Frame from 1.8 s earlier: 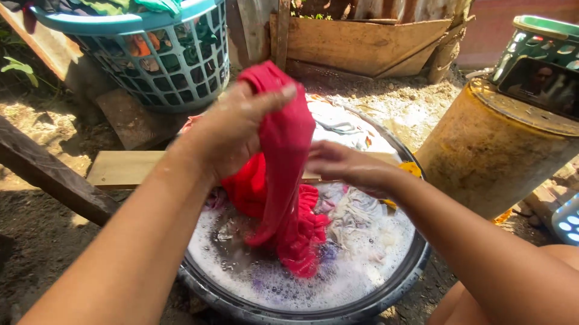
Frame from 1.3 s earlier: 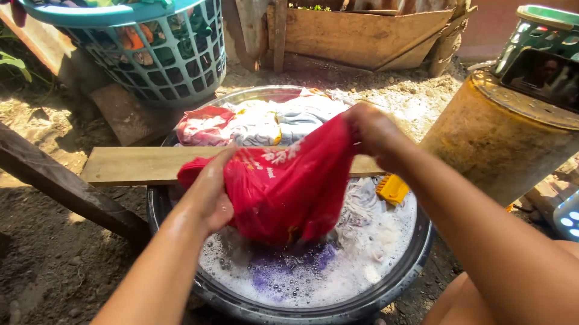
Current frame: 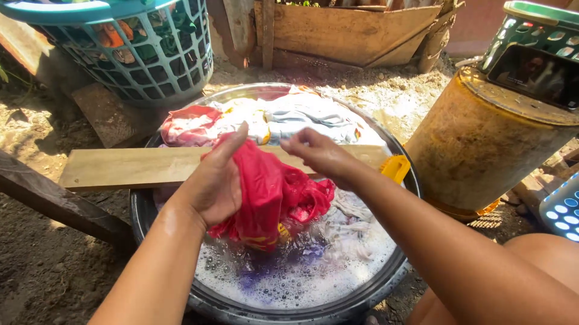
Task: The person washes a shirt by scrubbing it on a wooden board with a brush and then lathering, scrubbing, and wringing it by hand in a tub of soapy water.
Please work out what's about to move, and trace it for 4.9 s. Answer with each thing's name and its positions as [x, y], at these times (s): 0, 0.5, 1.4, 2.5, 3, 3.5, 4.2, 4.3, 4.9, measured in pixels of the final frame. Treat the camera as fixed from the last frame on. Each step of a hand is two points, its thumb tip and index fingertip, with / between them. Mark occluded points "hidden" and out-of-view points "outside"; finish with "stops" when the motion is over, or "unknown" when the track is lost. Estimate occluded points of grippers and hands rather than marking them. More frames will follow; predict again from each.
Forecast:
red printed T-shirt: [270, 194] [278, 174] [274, 198] [289, 190] [274, 183] [313, 196] [247, 153] [266, 175] [303, 190]
left hand: [235, 120]/[264, 127] [230, 123]/[261, 116] [256, 155]/[277, 157] [196, 172]/[245, 161] [220, 114]/[237, 130] [306, 139]/[298, 155] [91, 52]/[154, 51] [220, 113]/[221, 124] [301, 120]/[304, 137]
right hand: [283, 145]/[293, 150] [271, 106]/[264, 96] [303, 160]/[305, 137] [346, 112]/[365, 110] [293, 150]/[288, 143] [320, 103]/[318, 110] [301, 169]/[305, 158] [289, 131]/[285, 136] [326, 108]/[329, 127]

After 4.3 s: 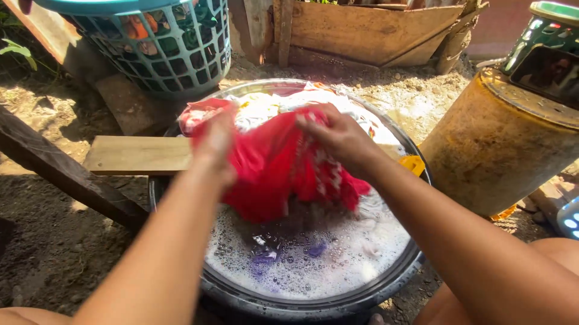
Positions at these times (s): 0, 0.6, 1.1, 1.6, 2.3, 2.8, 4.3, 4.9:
red printed T-shirt: [276, 164] [312, 180] [277, 145] [312, 214] [243, 122] [298, 210] [276, 194] [276, 146]
left hand: [233, 102]/[233, 114] [313, 111]/[315, 128] [200, 22]/[229, 35] [304, 156]/[316, 159] outside [280, 136]/[293, 139] [256, 97]/[281, 102] [206, 40]/[215, 49]
right hand: [301, 122]/[297, 127] [338, 100]/[340, 119] [300, 181]/[298, 156] [278, 119]/[296, 130] [305, 135]/[293, 126] [257, 77]/[263, 82] [238, 42]/[247, 73] [270, 195]/[295, 160]

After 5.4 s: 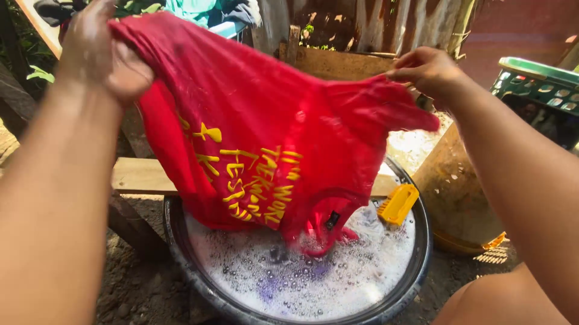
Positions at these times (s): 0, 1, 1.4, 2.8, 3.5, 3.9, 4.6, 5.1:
red printed T-shirt: [262, 135] [250, 143] [282, 219] [294, 210] [289, 204] [273, 178] [282, 212] [289, 186]
left hand: outside [202, 49]/[224, 58] [282, 145]/[296, 153] [283, 141]/[289, 134] [254, 120]/[285, 122] [263, 119]/[277, 116] [248, 183]/[267, 201] [281, 146]/[295, 146]
right hand: [384, 83]/[392, 74] [295, 167]/[294, 138] [257, 109]/[270, 120] [281, 110]/[281, 114] [301, 176]/[304, 159] [273, 111]/[265, 103] [300, 145]/[313, 137] [282, 112]/[272, 115]

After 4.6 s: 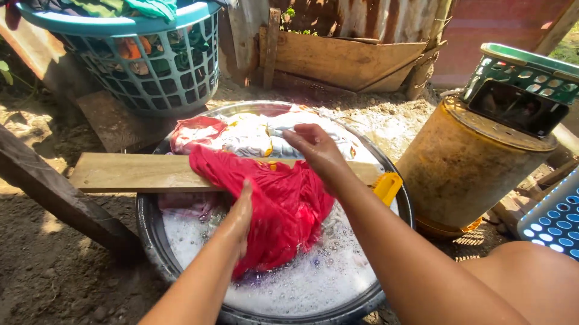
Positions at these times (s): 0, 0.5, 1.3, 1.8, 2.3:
red printed T-shirt: [273, 208] [280, 181] [295, 203] [278, 200] [285, 193]
left hand: [238, 178]/[258, 196] [272, 139]/[288, 139] [280, 170]/[276, 163] [315, 186]/[299, 179] [321, 199]/[301, 185]
right hand: [293, 139]/[307, 130] [272, 103]/[262, 106] [362, 96]/[343, 102] [375, 92]/[360, 96] [475, 160]/[477, 168]

